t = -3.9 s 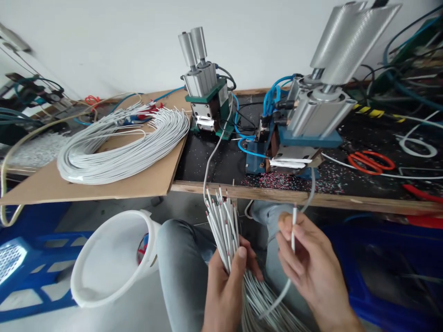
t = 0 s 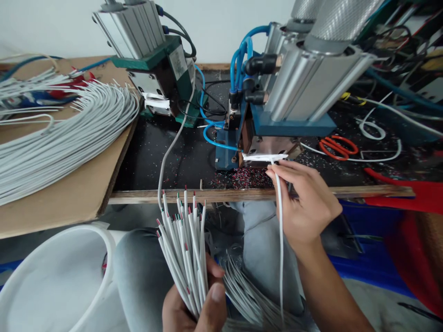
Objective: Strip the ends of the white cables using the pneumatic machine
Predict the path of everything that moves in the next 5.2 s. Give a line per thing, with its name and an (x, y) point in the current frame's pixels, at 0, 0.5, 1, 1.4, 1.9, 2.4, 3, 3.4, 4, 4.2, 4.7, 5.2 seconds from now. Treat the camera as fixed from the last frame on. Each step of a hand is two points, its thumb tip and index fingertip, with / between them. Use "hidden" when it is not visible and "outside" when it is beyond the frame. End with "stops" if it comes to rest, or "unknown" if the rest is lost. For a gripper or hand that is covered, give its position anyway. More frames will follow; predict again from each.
bundle of white cables: hidden hidden (185, 271) (206, 273) (188, 266) (201, 261) (210, 260) (213, 260) (208, 261) (228, 258) (209, 266) (209, 260)
single white cable: (281, 235) (280, 257) (272, 295) hidden hidden hidden hidden hidden hidden hidden hidden hidden
single white cable: hidden hidden hidden hidden (261, 330) outside outside outside outside outside outside outside
right hand: (273, 177)/(268, 167) (268, 209)/(269, 204) (260, 249)/(252, 249) (237, 262)/(226, 259) (241, 284)/(242, 297) (239, 323)/outside (252, 301)/(251, 316) (254, 306)/(245, 317) (246, 299)/(240, 312) (256, 309)/(253, 323) (240, 293)/(236, 306) (235, 292)/(232, 294)

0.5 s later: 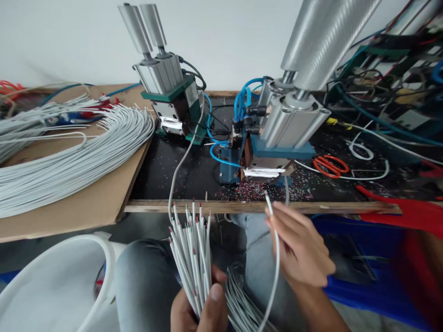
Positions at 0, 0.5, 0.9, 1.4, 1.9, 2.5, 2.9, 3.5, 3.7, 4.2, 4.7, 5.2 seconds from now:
bundle of white cables: hidden (193, 274) (211, 278) (195, 270) (206, 268) (215, 267) (217, 268) (212, 269) (231, 267) (213, 273) (214, 268) (213, 266)
single white cable: (278, 263) (272, 303) hidden hidden hidden hidden hidden hidden hidden hidden hidden hidden
right hand: (268, 220)/(267, 214) (261, 260)/(253, 256) (240, 270)/(229, 268) (243, 289)/(244, 305) (241, 327)/outside (253, 306)/(252, 323) (256, 314)/(247, 326) (247, 306)/(242, 320) (257, 317)/outside (242, 302)/(238, 316) (237, 301)/(235, 303) (236, 297)/(232, 305)

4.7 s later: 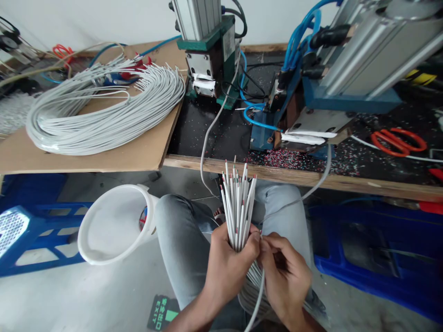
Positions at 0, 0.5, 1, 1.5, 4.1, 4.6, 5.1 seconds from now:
bundle of white cables: (237, 216) (237, 215) (237, 216) (239, 216) hidden hidden (224, 215)
single white cable: (262, 290) (262, 290) (262, 287) (276, 292) (307, 194) (299, 210) (281, 245)
right hand: (256, 244)/(253, 245) (256, 240)/(251, 245) (256, 242)/(253, 248) (264, 242)/(262, 252) (308, 155)/(306, 138) (300, 183)/(302, 173) (283, 217)/(273, 205)

